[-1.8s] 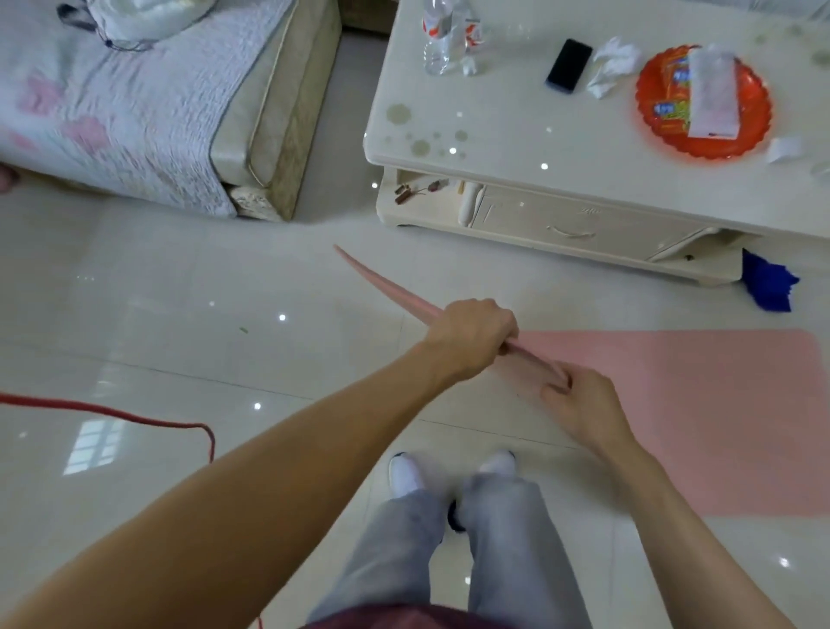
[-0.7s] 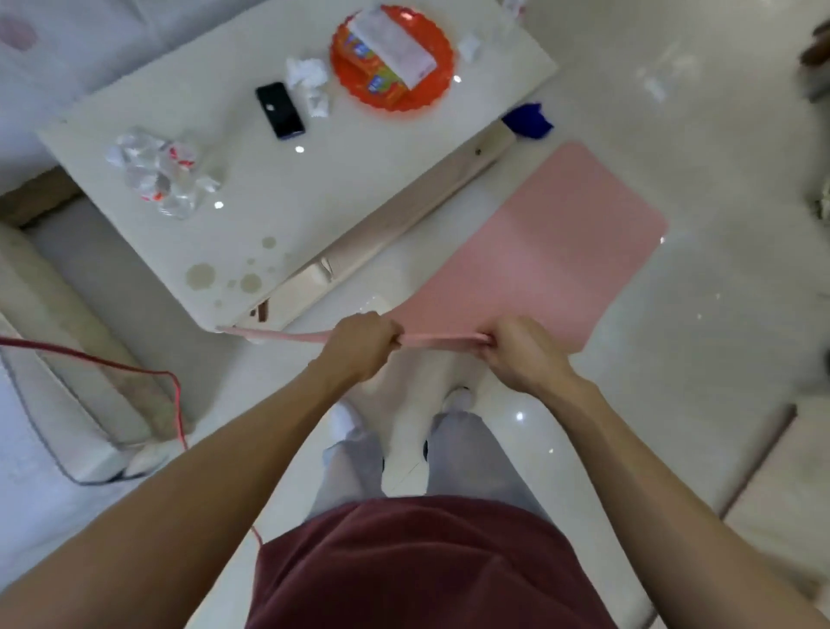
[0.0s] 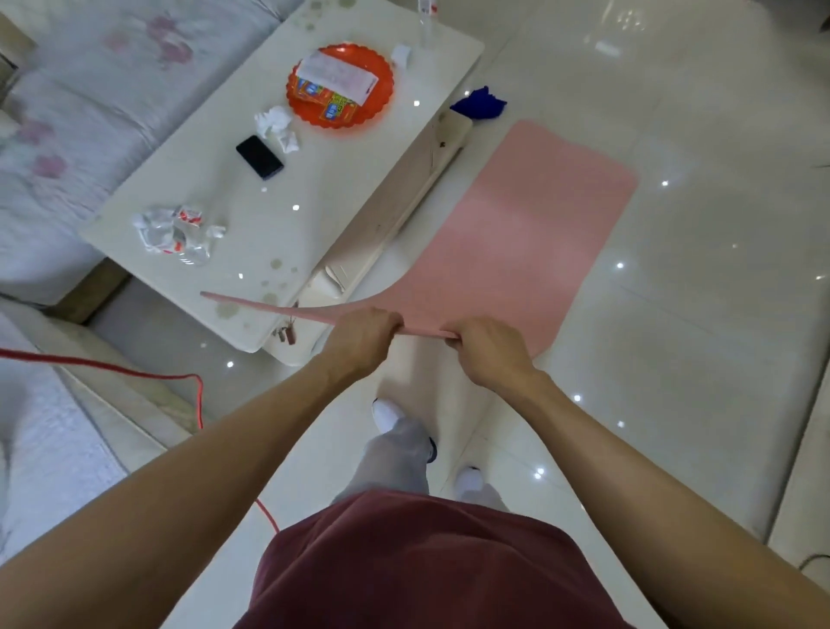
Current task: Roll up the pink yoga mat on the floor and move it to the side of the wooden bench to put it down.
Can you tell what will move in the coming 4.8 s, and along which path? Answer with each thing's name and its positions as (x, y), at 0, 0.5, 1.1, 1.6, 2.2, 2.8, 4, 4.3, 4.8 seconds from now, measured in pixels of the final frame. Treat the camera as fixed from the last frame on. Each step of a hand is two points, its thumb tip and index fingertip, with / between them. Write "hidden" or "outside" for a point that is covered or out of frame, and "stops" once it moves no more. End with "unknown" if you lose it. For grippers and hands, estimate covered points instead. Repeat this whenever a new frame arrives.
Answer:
pink yoga mat: (499, 257) (513, 341) (354, 468) (294, 615) outside outside outside outside outside
left hand: (381, 328)/(392, 329) (358, 436)/(377, 431) (235, 542)/(257, 536) outside outside outside outside outside outside
right hand: (459, 334)/(445, 337) (489, 434)/(476, 433) (353, 591)/(345, 576) outside outside outside outside outside outside

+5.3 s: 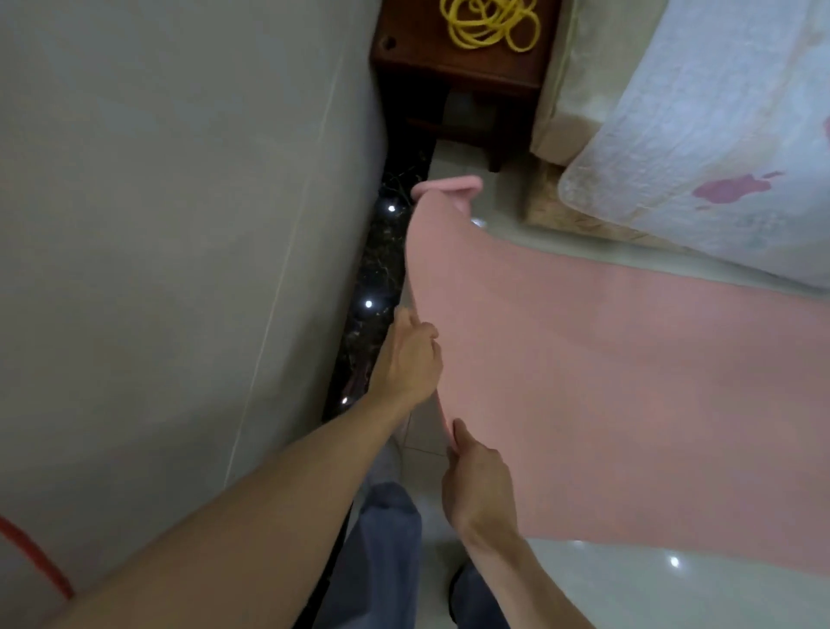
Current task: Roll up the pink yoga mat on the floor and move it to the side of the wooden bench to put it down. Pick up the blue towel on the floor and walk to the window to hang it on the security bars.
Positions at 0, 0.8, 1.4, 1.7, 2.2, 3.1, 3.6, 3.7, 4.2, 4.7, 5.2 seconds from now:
pink yoga mat: (661, 409) (515, 408) (533, 412) (651, 386) stops
left hand: (428, 335)/(432, 331) (347, 396)/(347, 391) (323, 398)/(331, 383) (379, 422)/(377, 426) (726, 612)/(681, 556) unknown
right hand: (465, 456)/(454, 424) (351, 443)/(358, 419) (358, 451)/(372, 420) (450, 441)/(451, 447) outside unknown

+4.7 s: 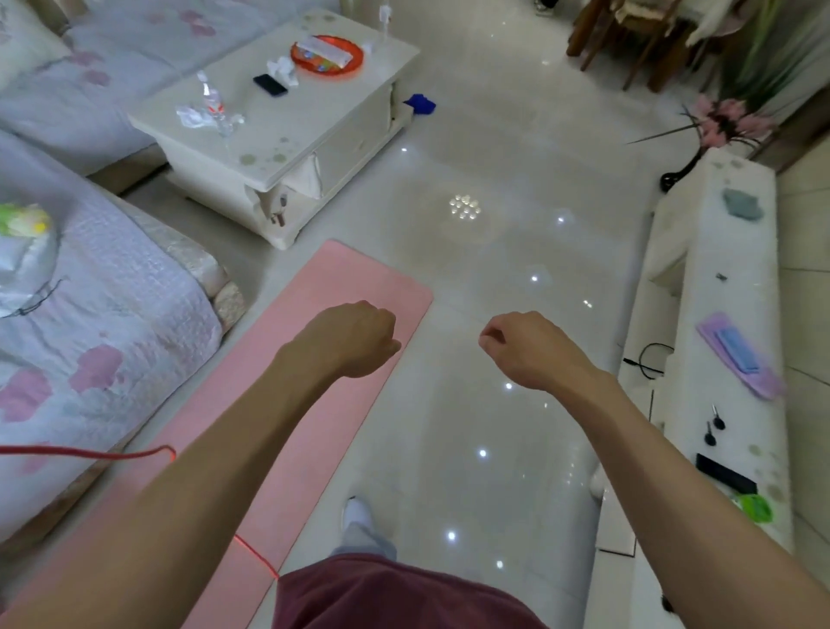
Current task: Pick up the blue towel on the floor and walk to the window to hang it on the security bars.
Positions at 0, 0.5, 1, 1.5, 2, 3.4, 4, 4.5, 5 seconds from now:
left hand: (397, 334)/(377, 337) (435, 226)/(416, 232) (488, 151)/(470, 161) (484, 97)/(469, 106) (484, 47)/(472, 56) outside outside outside outside
right hand: (489, 334)/(488, 345) (512, 237)/(511, 251) (543, 158)/(542, 173) (529, 97)/(527, 110) (521, 46)/(521, 59) outside outside outside outside

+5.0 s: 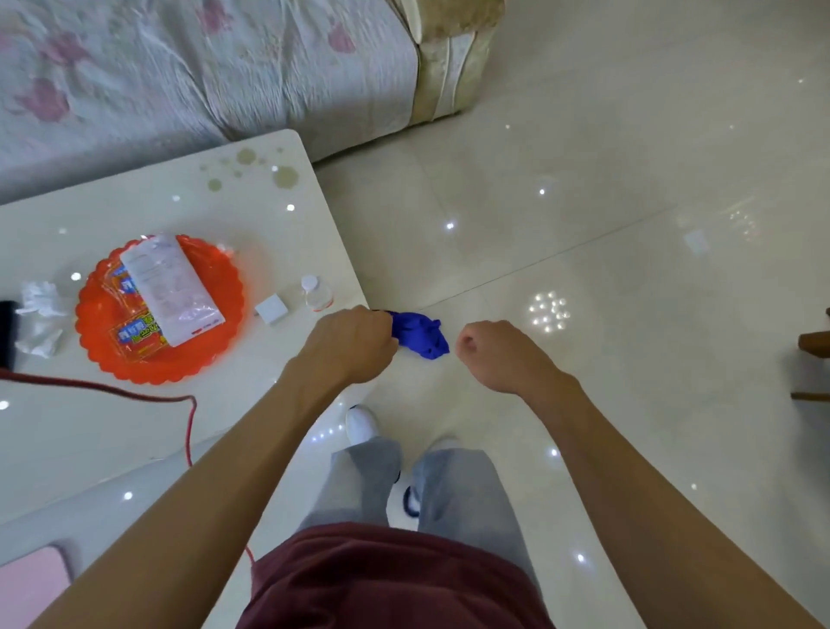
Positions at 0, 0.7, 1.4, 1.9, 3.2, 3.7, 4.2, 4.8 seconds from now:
blue towel: (418, 333) (418, 333) (404, 332) (426, 331) (467, 140) (291, 288) outside outside
left hand: (390, 330)/(377, 335) (420, 330)/(428, 332) (405, 358)/(406, 357) (413, 330)/(411, 330) (387, 137)/(403, 141) (187, 317)/(218, 293) outside outside
right hand: (473, 341)/(477, 357) (448, 329)/(449, 335) (412, 346)/(405, 320) (431, 324)/(425, 317) (461, 134)/(462, 96) (302, 330)/(270, 263) outside unknown

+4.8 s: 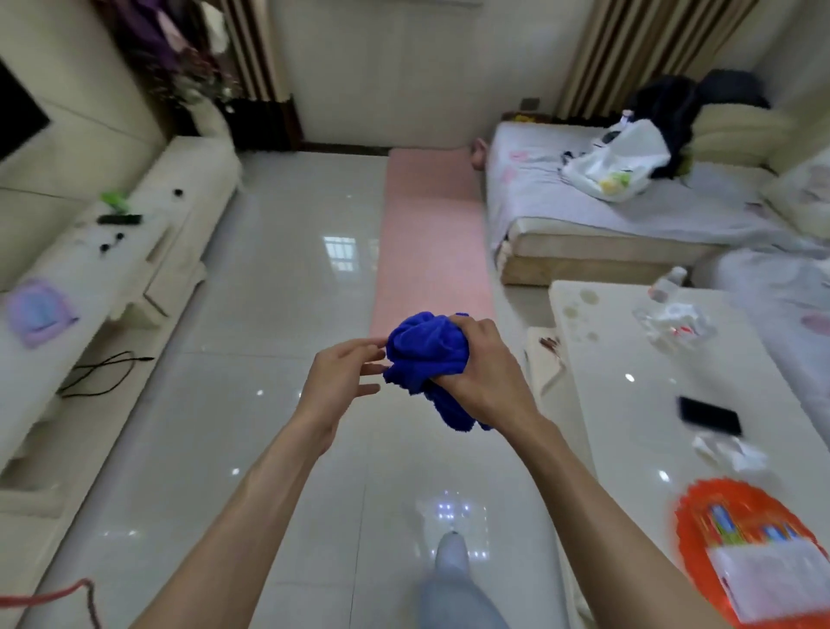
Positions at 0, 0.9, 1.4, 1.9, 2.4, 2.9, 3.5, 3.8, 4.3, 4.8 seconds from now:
blue towel: (428, 359) (242, 180) (235, 108) (234, 46) (245, 11) outside outside outside outside outside
left hand: (371, 352)/(391, 345) (220, 204)/(226, 165) (219, 120)/(223, 95) (217, 51)/(221, 35) (233, 14)/(238, 1) outside outside outside outside outside
right hand: (425, 369)/(440, 319) (237, 186)/(244, 159) (231, 112)/(239, 91) (231, 54)/(235, 33) (241, 16)/(248, 0) (290, 11)/outside outside outside outside outside

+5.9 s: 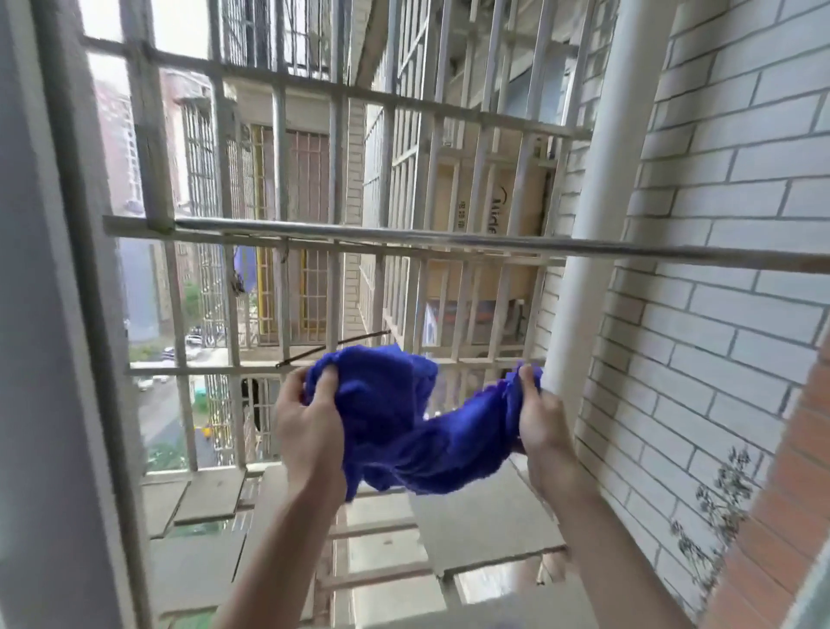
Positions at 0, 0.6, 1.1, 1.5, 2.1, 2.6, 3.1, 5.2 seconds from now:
blue towel: (409, 434) (382, 398) (375, 395) (377, 382) (453, 359) (492, 346) (474, 306) (509, 315)
left hand: (328, 367)/(339, 367) (381, 316)/(380, 302) (329, 234)/(336, 233) (349, 201)/(351, 210) (423, 194)/(427, 207) (517, 296)/(503, 312) (478, 248)/(487, 257) (421, 218)/(419, 221)
right hand: (526, 365)/(495, 386) (423, 236)/(406, 223) (433, 241)/(407, 247) (435, 255)/(420, 232) (470, 191)/(457, 188) (508, 188)/(494, 189) (532, 147)/(531, 148) (613, 217)/(616, 220)

